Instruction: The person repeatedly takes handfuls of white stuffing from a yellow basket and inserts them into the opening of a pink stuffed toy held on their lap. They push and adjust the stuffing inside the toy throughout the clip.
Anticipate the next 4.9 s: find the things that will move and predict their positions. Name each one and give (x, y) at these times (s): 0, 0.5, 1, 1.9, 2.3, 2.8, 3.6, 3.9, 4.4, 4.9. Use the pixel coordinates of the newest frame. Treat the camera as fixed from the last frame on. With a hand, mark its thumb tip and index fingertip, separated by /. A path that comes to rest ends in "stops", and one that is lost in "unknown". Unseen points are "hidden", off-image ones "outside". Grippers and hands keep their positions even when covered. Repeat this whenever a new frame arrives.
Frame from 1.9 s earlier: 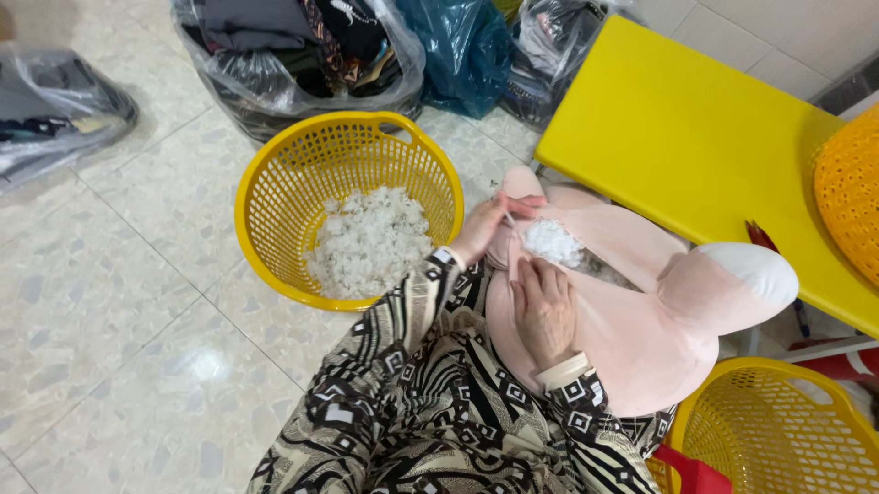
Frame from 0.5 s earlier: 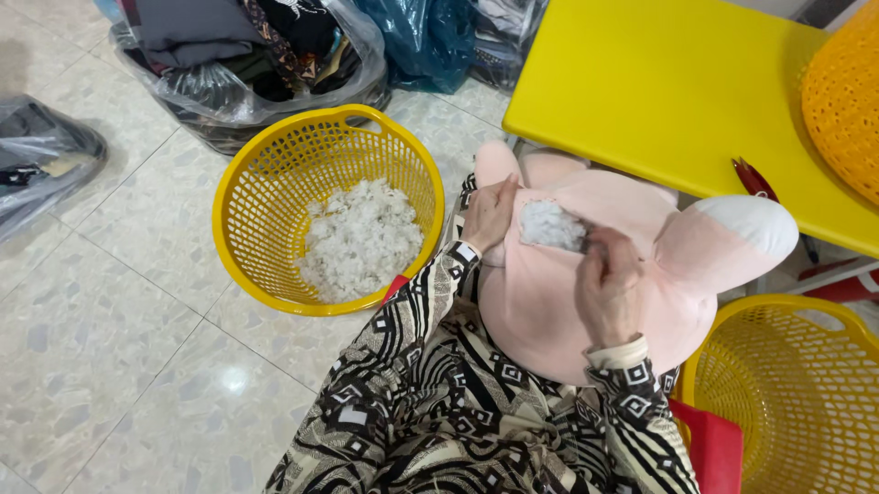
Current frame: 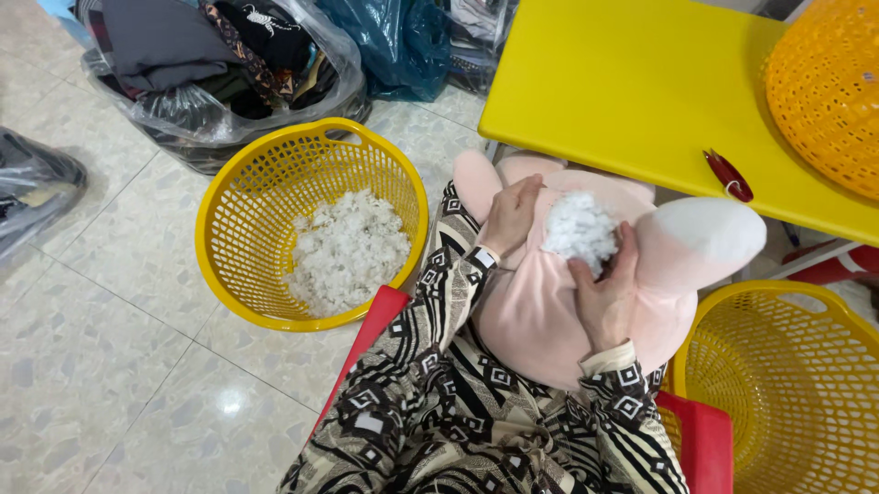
tuft of white stuffing: hidden hidden hidden hidden hidden (581, 251) (623, 247) (698, 253) (316, 245) hidden
left hand: (535, 177)/(542, 185) (581, 294)/(584, 208) (578, 296)/(581, 216) (570, 272)/(566, 218) (562, 274)/(557, 215) (573, 298)/(580, 216) (554, 269)/(560, 229) (551, 272)/(558, 224) (562, 275)/(559, 217) (553, 285)/(557, 219)
right hand: (571, 261)/(625, 222) (597, 278)/(637, 224) (591, 237)/(593, 228) (383, 265)/(374, 224) (592, 232)/(593, 229) (584, 250)/(588, 236) (643, 248)/(646, 242) (717, 248)/(709, 252) (344, 255)/(334, 229) (569, 233)/(570, 222)

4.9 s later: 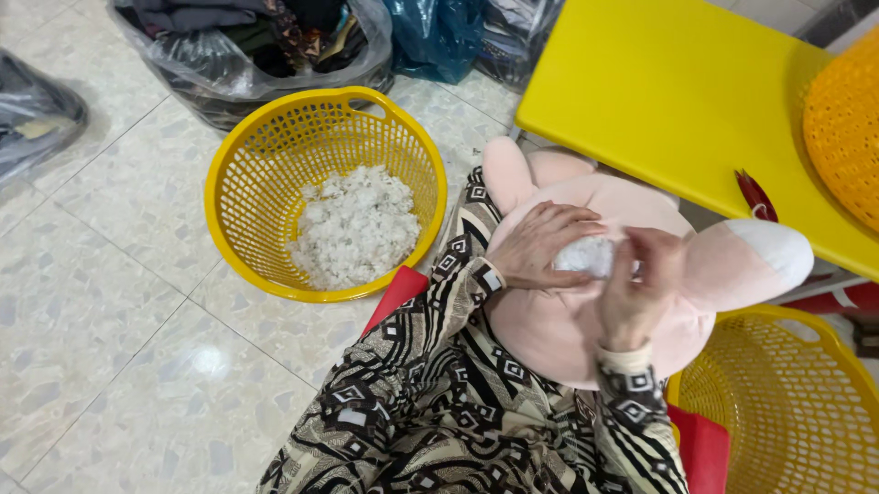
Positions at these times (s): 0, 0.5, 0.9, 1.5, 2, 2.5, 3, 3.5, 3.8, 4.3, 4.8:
pink stuffed toy: (611, 274) (633, 281) (629, 280) (626, 283) (625, 281) (630, 281) (621, 280) (618, 277) (622, 279) stops
tuft of white stuffing: hidden hidden hidden (625, 273) (740, 319) hidden hidden hidden hidden hidden hidden
left hand: (583, 289)/(597, 222) (584, 310)/(601, 205) (587, 306)/(613, 226) (588, 305)/(609, 229) (588, 302)/(605, 228) (585, 303)/(603, 227) (580, 287)/(594, 218) (581, 276)/(587, 216) (571, 229)/(576, 182) (569, 270)/(581, 191) (582, 274)/(584, 214)
right hand: (615, 240)/(619, 228) (616, 275)/(648, 247) (655, 273)/(656, 267) (636, 280)/(627, 260) (744, 305)/(738, 304) (449, 254)/(417, 208) (573, 238)/(582, 217) (593, 278)/(636, 241) (579, 271)/(624, 228) (610, 259)/(629, 227) (610, 261)/(606, 243)

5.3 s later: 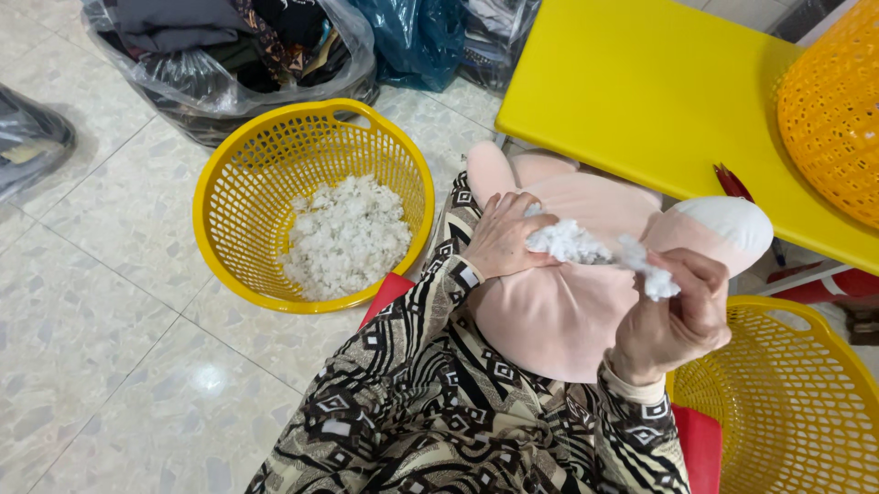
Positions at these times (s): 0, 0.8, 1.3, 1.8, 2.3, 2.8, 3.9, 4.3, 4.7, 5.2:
pink stuffed toy: (593, 269) (589, 270) (604, 275) (611, 275) (604, 271) (607, 274) (605, 280) (596, 273) (600, 265) (589, 268)
tuft of white stuffing: hidden hidden hidden (547, 227) (530, 223) (434, 174) hidden hidden hidden hidden
tuft of white stuffing: hidden hidden hidden hidden hidden hidden (567, 249) (685, 251) hidden hidden
left hand: (554, 264)/(552, 223) (526, 253)/(523, 185) (540, 248)/(540, 165) (534, 235)/(546, 229) (529, 214)/(530, 214) (421, 159)/(421, 154) (563, 282)/(578, 206) (559, 263)/(561, 234) (557, 272)/(557, 203) (551, 281)/(550, 191)
right hand: (634, 257)/(643, 253) (557, 274)/(588, 252) (529, 266)/(553, 238) (526, 259)/(579, 211) (509, 227)/(549, 172) (520, 228)/(558, 178) (575, 250)/(579, 236) (677, 250)/(677, 243) (403, 247)/(392, 200) (571, 249)/(581, 249)

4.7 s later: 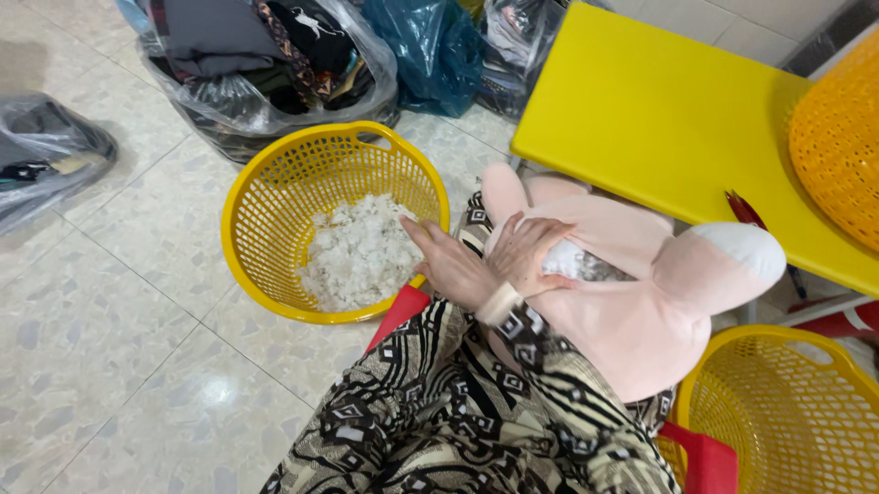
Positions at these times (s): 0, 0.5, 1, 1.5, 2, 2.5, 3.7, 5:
tuft of white stuffing: hidden hidden (589, 267) (619, 254) hidden hidden hidden hidden
left hand: (569, 291)/(570, 224) (562, 300)/(563, 212) (562, 285)/(568, 248) (562, 284)/(568, 234) (562, 281)/(554, 209) (567, 294)/(561, 213) (565, 281)/(555, 208) (571, 292)/(551, 204)
right hand: (421, 260)/(412, 215) (583, 268)/(592, 269) (602, 273)/(602, 263) (610, 252)/(607, 239) (514, 252)/(517, 245) (561, 268)/(567, 249) (483, 248)/(482, 224) (590, 253)/(603, 237)

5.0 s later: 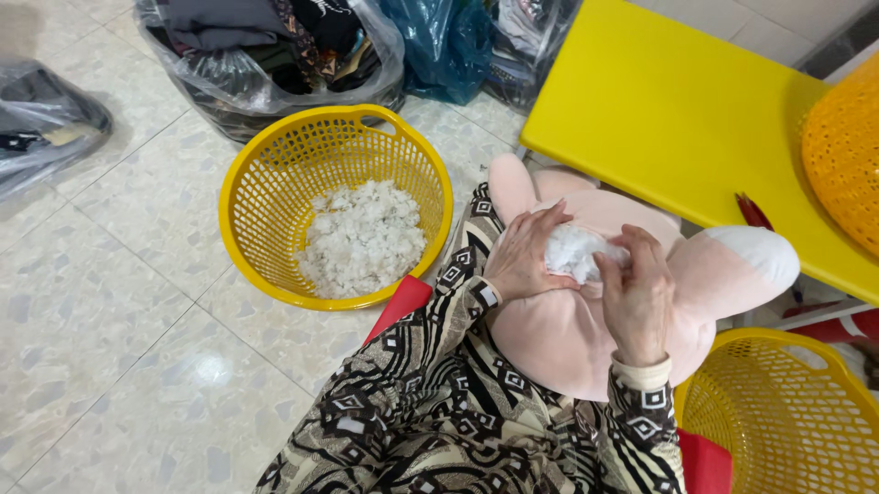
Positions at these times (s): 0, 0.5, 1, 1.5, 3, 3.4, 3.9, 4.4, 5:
tuft of white stuffing: hidden hidden hidden (577, 244) (628, 257) hidden hidden hidden hidden
tuft of white stuffing: hidden hidden hidden hidden hidden hidden (587, 249) (551, 236) hidden
left hand: (575, 288)/(559, 198) (574, 282)/(577, 224) (573, 281)/(565, 213) (573, 287)/(547, 195) (575, 285)/(575, 228) (578, 286)/(573, 228) (574, 286)/(570, 212) (577, 275)/(567, 210) (580, 263)/(566, 199)
right hand: (599, 251)/(613, 235) (608, 246)/(602, 235) (375, 256)/(368, 201) (558, 236)/(575, 213) (619, 248)/(622, 234) (372, 251)/(348, 221) (574, 253)/(597, 230) (562, 239)/(552, 225) (552, 263)/(568, 231)

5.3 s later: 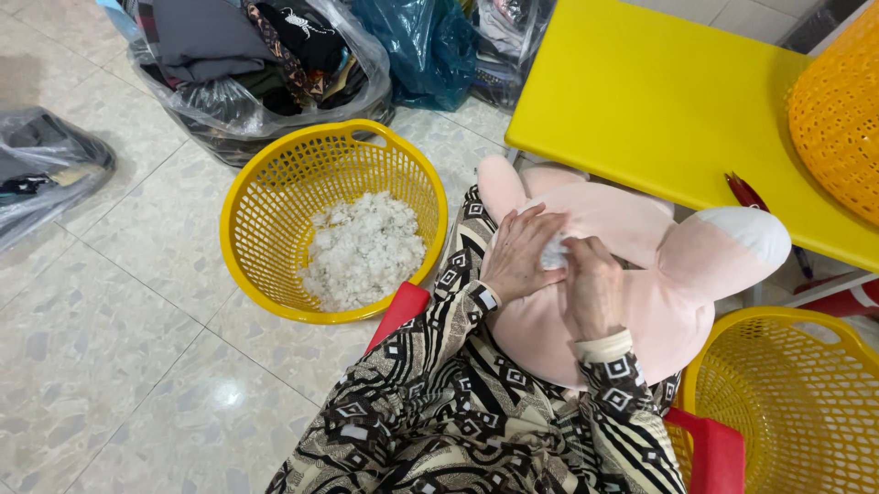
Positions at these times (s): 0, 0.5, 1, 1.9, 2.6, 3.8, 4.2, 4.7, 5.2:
tuft of white stuffing: (560, 250) (512, 257) hidden hidden hidden hidden hidden hidden hidden
left hand: (567, 275)/(564, 215) (565, 264)/(569, 237) (478, 226)/(507, 213) (574, 289)/(559, 206) (569, 286)/(551, 201) (577, 284)/(559, 203) (573, 271)/(552, 200) (563, 270)/(557, 196) (563, 250)/(569, 239)
right hand: (568, 256)/(564, 239) (515, 254)/(510, 243) (445, 252)/(435, 209) (622, 271)/(626, 268) (436, 269)/(427, 231) (403, 239)/(380, 198) (510, 235)/(531, 197) (553, 274)/(616, 213) (532, 266)/(614, 211)

